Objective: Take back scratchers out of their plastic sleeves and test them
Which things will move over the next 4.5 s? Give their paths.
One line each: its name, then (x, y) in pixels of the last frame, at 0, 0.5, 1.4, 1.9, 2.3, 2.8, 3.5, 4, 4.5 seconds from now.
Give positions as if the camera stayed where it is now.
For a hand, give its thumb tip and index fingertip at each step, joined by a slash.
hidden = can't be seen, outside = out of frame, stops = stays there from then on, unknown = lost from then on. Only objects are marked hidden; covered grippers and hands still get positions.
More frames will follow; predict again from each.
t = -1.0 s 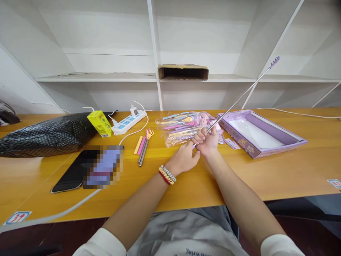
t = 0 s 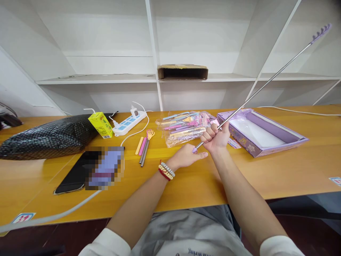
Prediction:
purple-claw telescopic back scratcher: (255, 95) (273, 113) (254, 98) (262, 98) (263, 98) (220, 130) (195, 133) (190, 138) (171, 146)
purple handle grip: (194, 151) (185, 159) (136, 135) (136, 140) (137, 146) stops
left hand: (209, 155)/(192, 157) (200, 162)/(186, 161) (140, 133)/(138, 138) (141, 133)/(138, 140) (194, 148)/(194, 144) (157, 131)/(153, 140) (167, 130)/(162, 142) (184, 143)/(182, 141) (172, 144)/(168, 147)
right hand: (231, 119)/(218, 134) (263, 119)/(249, 128) (232, 121)/(222, 134) (225, 121)/(221, 136) (206, 130)/(200, 143) (294, 124)/(278, 122) (221, 122)/(218, 127) (200, 133)/(200, 132) (199, 133)/(194, 133)

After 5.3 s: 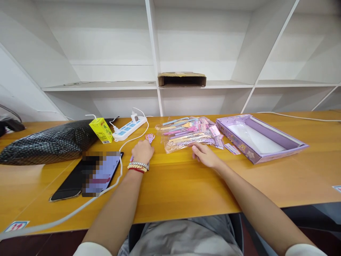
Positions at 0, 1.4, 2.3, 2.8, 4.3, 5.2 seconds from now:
clear plastic sleeve: (184, 145) (194, 155) (183, 199) (174, 198) (178, 198) (176, 194)
pink-purple paper label: hidden (215, 140) (191, 159) (184, 160) (215, 134) (212, 137)
left hand: (153, 147)/(148, 145) (179, 153)/(170, 162) (190, 162)/(186, 164) (187, 154)/(184, 162) (188, 159)/(180, 163) (186, 160)/(181, 163)
right hand: (193, 147)/(189, 150) (214, 142)/(219, 136) (194, 144)/(193, 146) (188, 166)/(186, 164) (218, 132)/(217, 135) (208, 139)/(208, 132)

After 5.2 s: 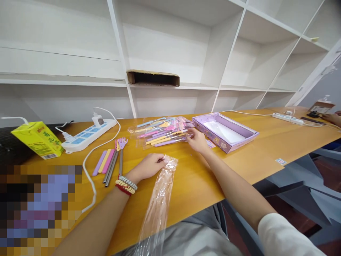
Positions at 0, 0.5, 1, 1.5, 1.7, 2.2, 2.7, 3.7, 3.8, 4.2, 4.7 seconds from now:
clear plastic sleeve: (158, 203) (158, 204) (172, 199) (181, 171) (200, 140) (233, 129) (217, 128) (225, 132) stops
pink-purple paper label: (191, 134) (208, 140) (209, 143) stops
pink telescopic back scratcher: hidden hidden hidden hidden hidden hidden hidden (170, 132) (175, 134) (180, 141) (177, 140)
clear plastic sleeve: hidden hidden hidden hidden hidden hidden hidden (175, 130) (179, 132) (183, 139) (182, 138)
left hand: (167, 162)/(161, 166) (167, 162)/(160, 166) (163, 152)/(161, 157) (157, 145)/(155, 146) (156, 143)/(154, 142) (162, 155)/(161, 156) (162, 161)/(162, 159) (152, 151)/(154, 147) (152, 149)/(151, 142) (157, 150)/(157, 153) (160, 150)/(161, 151)
right hand: (187, 137)/(186, 130) (207, 137)/(209, 136) (172, 143)/(172, 146) (169, 154)/(168, 149) (193, 125)/(195, 122) (221, 124)/(224, 123) (196, 121)/(196, 117) (184, 124)/(181, 123) (190, 126)/(187, 125) (193, 133)/(190, 132) (191, 134)/(189, 133)

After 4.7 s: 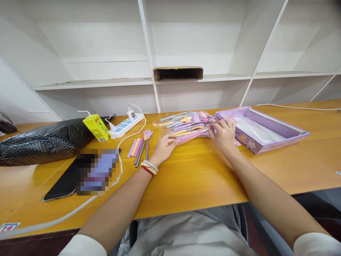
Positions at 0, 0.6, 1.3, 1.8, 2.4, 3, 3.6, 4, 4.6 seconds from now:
pink telescopic back scratcher: (196, 134) (195, 134) (190, 129) (192, 130) (185, 128) (182, 139) (180, 144) stops
clear plastic sleeve: (201, 132) (200, 132) (196, 128) (199, 129) (203, 128) (212, 132) (199, 181) (191, 187) (186, 196)
pink paper label: (229, 117) (226, 117) (222, 120) (226, 121) (231, 121) (236, 112) (184, 138) (186, 146) (188, 152)
left hand: (179, 141)/(180, 143) (181, 142)/(182, 138) (171, 135)/(172, 134) (175, 137)/(176, 134) (163, 132)/(165, 129) (165, 142)/(166, 142) (185, 142)/(187, 139) (189, 150)/(190, 151) (191, 155)/(192, 153)
right hand: (211, 128)/(210, 127) (212, 128)/(209, 125) (203, 128)/(197, 128) (217, 119)/(209, 123) (225, 117)/(219, 123) (232, 117)/(228, 120) (188, 159)/(187, 160) (190, 153)/(188, 135) (195, 143)/(193, 138)

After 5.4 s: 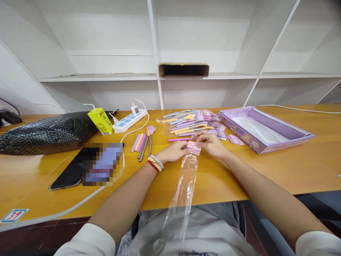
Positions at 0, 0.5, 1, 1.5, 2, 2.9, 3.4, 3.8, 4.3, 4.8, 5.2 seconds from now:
clear plastic sleeve: (183, 191) (184, 191) (184, 191) (193, 185) (182, 179) (199, 154) (262, 114) (255, 125) (253, 127) (249, 125) (253, 128)
pink paper label: (194, 148) (223, 118) (235, 143) stops
left hand: (193, 152)/(192, 154) (193, 153)/(189, 154) (192, 154)/(190, 155) (193, 148)/(191, 150) (187, 139)/(187, 141) (184, 133)/(179, 123) (186, 233)/(194, 214) unknown
right hand: (196, 143)/(197, 145) (227, 118)/(227, 118) (229, 140)/(232, 144) (203, 144)/(198, 140) (192, 147)/(191, 141) (197, 140)/(198, 129) (257, 114)/(262, 112) (252, 122)/(260, 122) (250, 131)/(249, 131) (249, 127)/(251, 126) (211, 121)/(209, 118)

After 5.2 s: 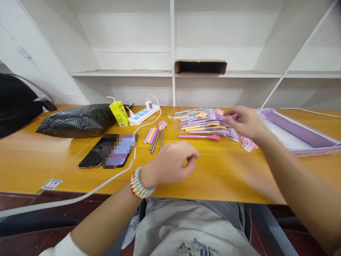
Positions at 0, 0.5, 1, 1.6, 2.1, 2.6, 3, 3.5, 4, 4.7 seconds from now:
left hand: (191, 158)/(197, 161) (189, 142)/(191, 136) (190, 138)/(190, 136) (195, 142)/(191, 143) (192, 140)/(191, 138) (191, 139)/(189, 140) (192, 140)/(188, 140) (191, 139)/(189, 140) (191, 139)/(189, 141) (192, 138)/(186, 143)
right hand: (224, 119)/(223, 116) (203, 139)/(201, 137) (202, 136)/(201, 135) (203, 141)/(202, 142) (208, 142)/(200, 139) (208, 139)/(203, 139) (203, 141)/(202, 140) (208, 143)/(202, 141) stops

